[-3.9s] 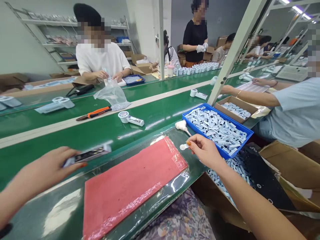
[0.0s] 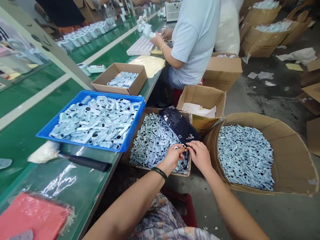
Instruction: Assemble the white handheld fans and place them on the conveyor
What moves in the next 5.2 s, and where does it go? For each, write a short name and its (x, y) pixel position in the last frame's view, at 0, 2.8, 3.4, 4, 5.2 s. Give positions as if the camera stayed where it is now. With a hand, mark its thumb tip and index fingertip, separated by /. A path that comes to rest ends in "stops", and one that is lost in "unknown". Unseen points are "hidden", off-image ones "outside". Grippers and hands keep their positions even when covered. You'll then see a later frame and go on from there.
white handheld fan: (22, 235) (22, 235) (22, 235) (22, 235) outside
small pale blue fan cover piece: (178, 148) hidden outside outside outside
small black oval sticker: hidden (182, 148) (70, 237) outside outside
right hand: (190, 147)/(186, 145) (185, 148)/(185, 149) (80, 227)/(82, 234) outside outside

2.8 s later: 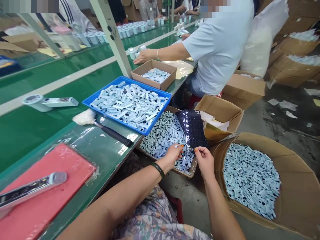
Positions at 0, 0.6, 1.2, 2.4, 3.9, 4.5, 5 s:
white handheld fan: (27, 191) (27, 191) (27, 191) outside outside outside outside
white handheld fan: (50, 102) (50, 102) (50, 102) (50, 102) (50, 102) (50, 102) outside
small pale blue fan cover piece: hidden (101, 193) (51, 238) (7, 217) (18, 218) hidden hidden
small black oval sticker: (193, 149) (103, 183) (61, 222) (1, 218) hidden hidden hidden
right hand: (196, 149)/(195, 150) (112, 178)/(112, 184) (70, 213)/(65, 223) (16, 220)/(10, 219) (26, 220)/(6, 216) (107, 133)/(105, 128) (97, 123)/(101, 119)

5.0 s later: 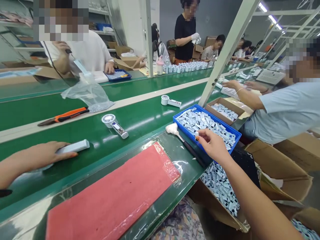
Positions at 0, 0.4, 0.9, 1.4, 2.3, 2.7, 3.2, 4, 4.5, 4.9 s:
white handheld fan: (62, 151) (61, 165) (136, 194) (120, 207) (136, 228) (136, 184) (104, 127) (123, 123) stops
small pale blue fan cover piece: (197, 136) (164, 168) (152, 176) (146, 183) (147, 196) hidden hidden hidden hidden hidden
left hand: (78, 146)/(71, 143) (57, 166)/(60, 160) (143, 187)/(146, 177) (141, 184)/(144, 185) (142, 200)/(147, 194) (118, 174)/(128, 171) (121, 144)/(131, 137) (158, 189)/(169, 178) stops
right hand: (196, 137)/(195, 134) (166, 164)/(166, 162) (157, 175)/(156, 177) (149, 181)/(149, 184) (150, 197)/(144, 186) (169, 188)/(164, 172) (201, 155)/(195, 149) (198, 125)/(193, 122) (213, 141)/(208, 138) (197, 129)/(196, 128)

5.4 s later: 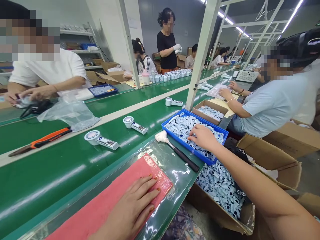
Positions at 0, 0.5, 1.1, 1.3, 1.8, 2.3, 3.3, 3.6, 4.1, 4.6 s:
small pale blue fan cover piece: hidden hidden hidden hidden hidden hidden (197, 130) (192, 146) (168, 199) (144, 187)
left hand: (151, 204)/(160, 193) (151, 204)/(160, 192) (151, 205)/(160, 192) (151, 205)/(160, 192) (150, 205)/(160, 191) (150, 206)/(160, 192) (149, 205)/(160, 192) (150, 202)/(160, 192) (153, 205)/(161, 196) (143, 196)/(147, 184)
right hand: (190, 137)/(190, 137) (188, 137)/(185, 129) (185, 134)/(182, 127) (182, 136)/(176, 133) (192, 130)/(188, 129) (195, 125)/(189, 121) (199, 131)/(195, 131) (199, 146)/(193, 144) (177, 197)/(170, 195) (152, 184)/(146, 185)

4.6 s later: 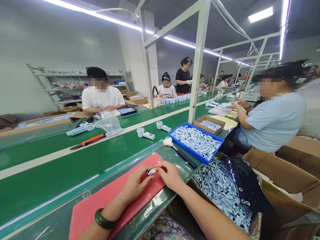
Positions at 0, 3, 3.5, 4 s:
small pale blue fan cover piece: (153, 171) hidden hidden (182, 130)
left hand: (152, 176)/(155, 170) (102, 174)/(104, 167) (114, 223)/(124, 204) unknown

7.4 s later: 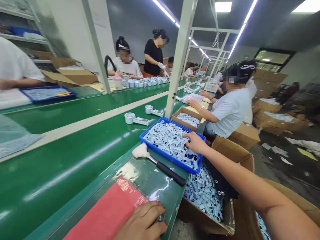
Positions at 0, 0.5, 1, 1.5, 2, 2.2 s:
right hand: (184, 143)/(181, 137) (175, 132)/(170, 125) (193, 167)/(185, 147) (187, 160)/(182, 146) (183, 150)/(182, 144) (174, 143)/(175, 136)

